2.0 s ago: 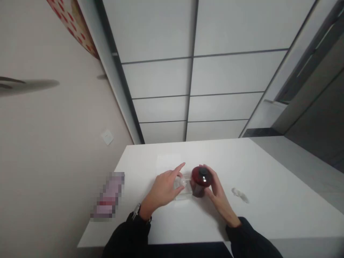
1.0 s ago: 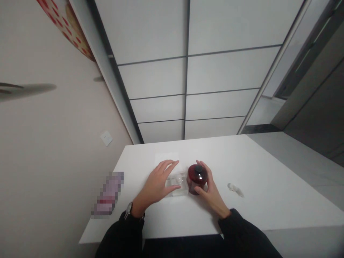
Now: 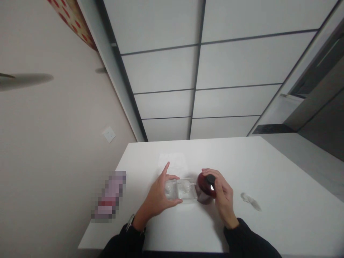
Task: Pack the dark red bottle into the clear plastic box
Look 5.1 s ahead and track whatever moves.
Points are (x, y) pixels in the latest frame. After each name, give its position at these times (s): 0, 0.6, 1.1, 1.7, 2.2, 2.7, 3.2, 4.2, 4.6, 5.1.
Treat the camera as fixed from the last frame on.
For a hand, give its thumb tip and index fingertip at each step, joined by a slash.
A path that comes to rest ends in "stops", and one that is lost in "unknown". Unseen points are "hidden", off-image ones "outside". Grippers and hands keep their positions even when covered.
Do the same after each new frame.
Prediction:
black bottle cap: (210, 178) (211, 179) (210, 179) (212, 177) (212, 179) (207, 157) (197, 166) stops
left hand: (179, 201)/(168, 162) (179, 201)/(167, 162) (178, 201)/(168, 163) (178, 201)/(168, 163) (178, 203)/(168, 164) (178, 202)/(168, 164) (180, 210)/(170, 173) (175, 199)/(171, 184) (175, 198)/(169, 180) (175, 200)/(170, 179)
right hand: (215, 178)/(203, 178) (204, 182)/(206, 171) (203, 182)/(203, 171) (211, 181)/(206, 176) (211, 184)/(208, 175) (203, 160)/(205, 160) (195, 170)/(194, 166) stops

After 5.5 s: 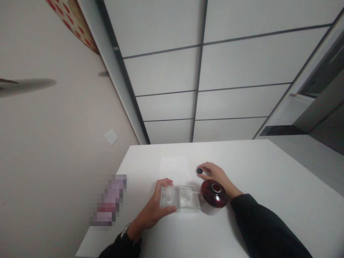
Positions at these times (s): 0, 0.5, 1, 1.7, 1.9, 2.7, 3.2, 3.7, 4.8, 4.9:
white pump dispenser head: (168, 193) (165, 193) (160, 181) (159, 160) (163, 163) (166, 166) stops
left hand: (176, 208)/(171, 185) (170, 197)/(171, 187) (164, 186)/(161, 173) (161, 158)/(158, 150) (165, 160)/(165, 155) (170, 167)/(170, 160) (192, 205)/(190, 177) (193, 200)/(191, 192) (192, 217)/(186, 190) (192, 218)/(188, 190)

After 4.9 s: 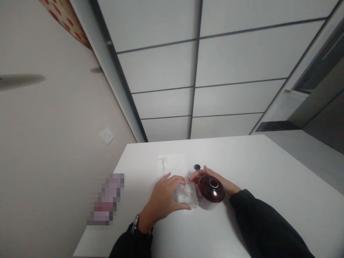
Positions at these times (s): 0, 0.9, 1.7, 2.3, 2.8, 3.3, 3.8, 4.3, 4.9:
white pump dispenser head: (187, 190) (186, 189) (187, 189) (187, 189) (187, 189) (187, 188) (183, 183) (183, 180) (182, 178)
left hand: (190, 213)/(185, 186) (190, 210)/(187, 187) (190, 209)/(186, 186) (191, 208)/(188, 185) (191, 210)/(187, 185) (191, 210)/(188, 185) (188, 188)/(184, 182) (187, 182)/(180, 183) (186, 180)/(179, 184)

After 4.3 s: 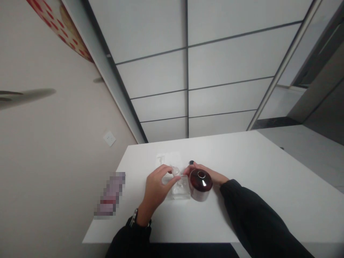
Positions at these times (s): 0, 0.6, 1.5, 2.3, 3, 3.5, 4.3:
dark red bottle: (200, 185) (200, 185) (200, 185) (200, 185) (202, 186) (201, 223) (187, 212)
clear square bottle: hidden hidden hidden (164, 189) (164, 189) (160, 200) (158, 209)
white pump dispenser head: (176, 173) (174, 171) (173, 166) (172, 161) stops
left hand: (178, 174)/(173, 175) (178, 172)/(172, 176) (173, 165)/(169, 170) (175, 155)/(172, 150) (164, 205)/(155, 175) (161, 209)/(157, 186) (158, 224)/(157, 190)
right hand: (192, 161)/(185, 176) (192, 161)/(184, 176) (191, 161)/(184, 175) (193, 161)/(185, 175) (210, 193)/(202, 169) (199, 244)/(201, 205) (183, 230)/(186, 197)

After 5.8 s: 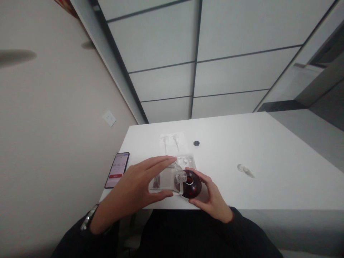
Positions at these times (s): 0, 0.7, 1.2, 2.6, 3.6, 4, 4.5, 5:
left hand: (170, 191)/(177, 160) (169, 191)/(180, 162) (168, 190)/(181, 163) (170, 197)/(177, 165) (167, 191)/(176, 167) stops

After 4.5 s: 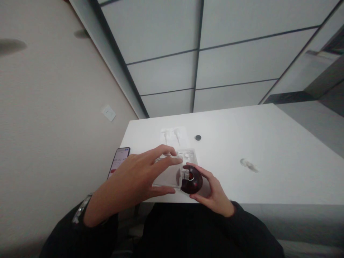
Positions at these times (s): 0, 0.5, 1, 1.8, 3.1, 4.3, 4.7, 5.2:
clear square bottle: (169, 175) (169, 175) (171, 175) (174, 175) (178, 177) (183, 178) (185, 176) (187, 175)
left hand: (169, 183)/(178, 162) (169, 185)/(179, 163) (169, 186)/(180, 162) (168, 187)/(181, 163) (167, 187)/(182, 164) (171, 174)/(185, 167) (174, 173)/(184, 169) (179, 174)/(188, 170)

